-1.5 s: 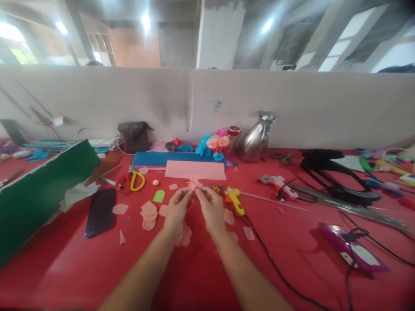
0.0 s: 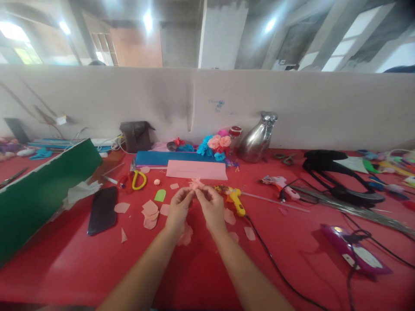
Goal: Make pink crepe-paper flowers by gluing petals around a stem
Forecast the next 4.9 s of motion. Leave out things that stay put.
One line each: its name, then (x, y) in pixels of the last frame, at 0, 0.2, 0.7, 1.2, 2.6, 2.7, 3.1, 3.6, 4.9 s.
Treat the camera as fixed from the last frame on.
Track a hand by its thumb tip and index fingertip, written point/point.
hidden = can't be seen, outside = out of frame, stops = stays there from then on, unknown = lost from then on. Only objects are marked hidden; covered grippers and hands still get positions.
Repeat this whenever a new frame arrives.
pink crepe-paper flower on a stem: (195, 185) (195, 185) (191, 183) (191, 184) (191, 184) (191, 184) (191, 183) (191, 184) (185, 178)
yellow hot glue gun: (235, 198) (235, 198) (233, 194) (240, 188) (209, 201) (210, 201) (210, 201) (211, 202) (241, 200)
left hand: (195, 191)/(195, 190) (194, 191)/(195, 190) (191, 189)/(190, 190) (189, 188)/(189, 188) (186, 192)/(189, 188) (185, 192)/(189, 188) (185, 191)/(189, 189) (186, 191)/(189, 189) (186, 186)/(185, 185)
right hand: (197, 189)/(197, 187) (197, 189)/(196, 188) (232, 195)/(234, 199) (235, 198)/(235, 195) (203, 207)/(209, 207) (203, 206)/(209, 206) (204, 206)/(209, 207) (204, 206)/(209, 207) (203, 193)/(201, 190)

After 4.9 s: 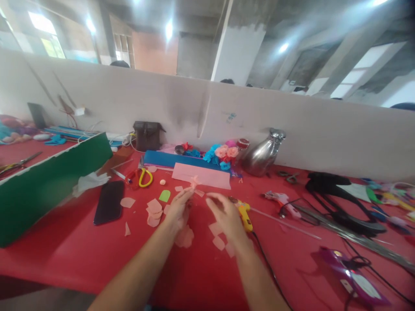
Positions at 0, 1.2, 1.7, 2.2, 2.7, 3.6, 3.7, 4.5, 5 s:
pink crepe-paper flower on a stem: (194, 182) (200, 189) (200, 189) (200, 189) (200, 196) (197, 205) (197, 204) (198, 205) (196, 197)
left hand: (194, 190)/(193, 189) (199, 193)/(200, 193) (199, 194)/(201, 191) (200, 193)/(202, 192) (200, 200)/(201, 191) (196, 206)/(193, 203) (197, 206)/(192, 203) (198, 207)/(195, 201) (197, 201)/(196, 196)

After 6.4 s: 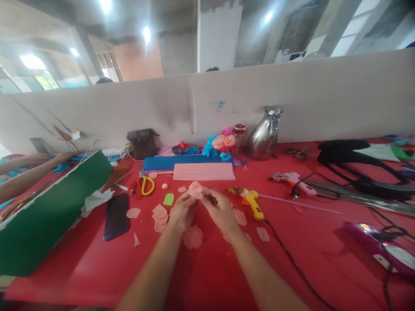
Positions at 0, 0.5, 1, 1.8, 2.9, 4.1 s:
left hand: (199, 195)/(198, 192) (203, 197)/(201, 201) (202, 196)/(200, 195) (206, 199)/(207, 199) (203, 195)/(201, 194) (202, 196)/(207, 197)
right hand: (202, 195)/(200, 197) (204, 194)/(202, 200) (209, 192)/(206, 198) stops

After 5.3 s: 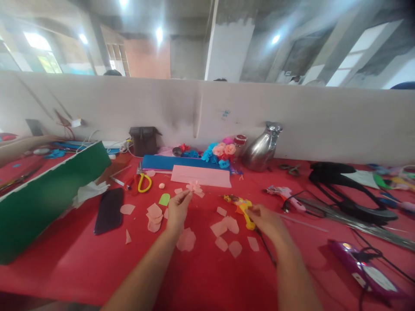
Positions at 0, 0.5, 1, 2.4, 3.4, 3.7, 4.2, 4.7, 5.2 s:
yellow hot glue gun: (244, 209) (243, 209) (242, 208) (231, 194) (218, 199) stops

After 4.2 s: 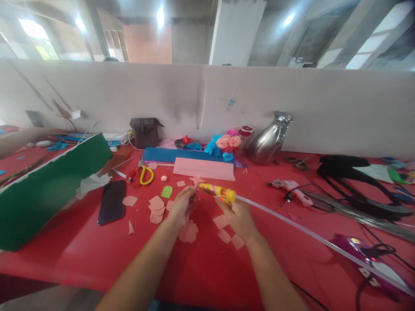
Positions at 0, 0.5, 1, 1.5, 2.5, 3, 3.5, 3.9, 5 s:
pink crepe-paper flower on a stem: (196, 181) (196, 181) (196, 180) (187, 173) (178, 175) (202, 193) (197, 186) (199, 186) (215, 196)
yellow hot glue gun: (221, 194) (223, 194) (224, 194) (242, 191) (253, 199) stops
pink crepe-paper petal: (220, 221) (220, 221) (220, 221) (220, 221) (220, 221) (220, 221) (221, 214) (221, 214) (228, 205)
left hand: (197, 188)/(196, 192) (197, 187)/(196, 191) (196, 188)/(196, 191) (189, 182)/(188, 186) (183, 181)/(184, 181) (202, 196)/(203, 201) (198, 193)/(198, 191) (198, 192)/(199, 193) (217, 207)/(215, 207)
right hand: (217, 198)/(215, 197) (218, 198)/(216, 197) (219, 198)/(217, 199) (235, 191)/(235, 198) (241, 225)/(236, 224) (241, 222)/(234, 223) (232, 218)/(228, 219) (230, 218)/(226, 219) (226, 211)/(224, 209)

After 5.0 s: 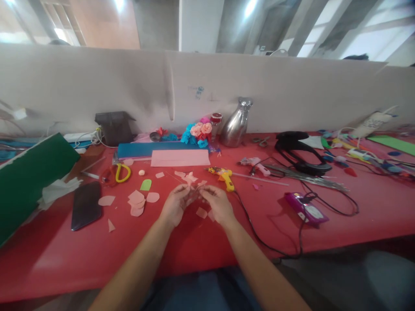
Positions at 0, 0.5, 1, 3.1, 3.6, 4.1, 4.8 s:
pink crepe-paper flower on a stem: (189, 179) (190, 177) (191, 182) hidden hidden (179, 181) (175, 175)
pink crepe-paper petal: (202, 184) (203, 181) (199, 185) hidden hidden hidden (193, 182)

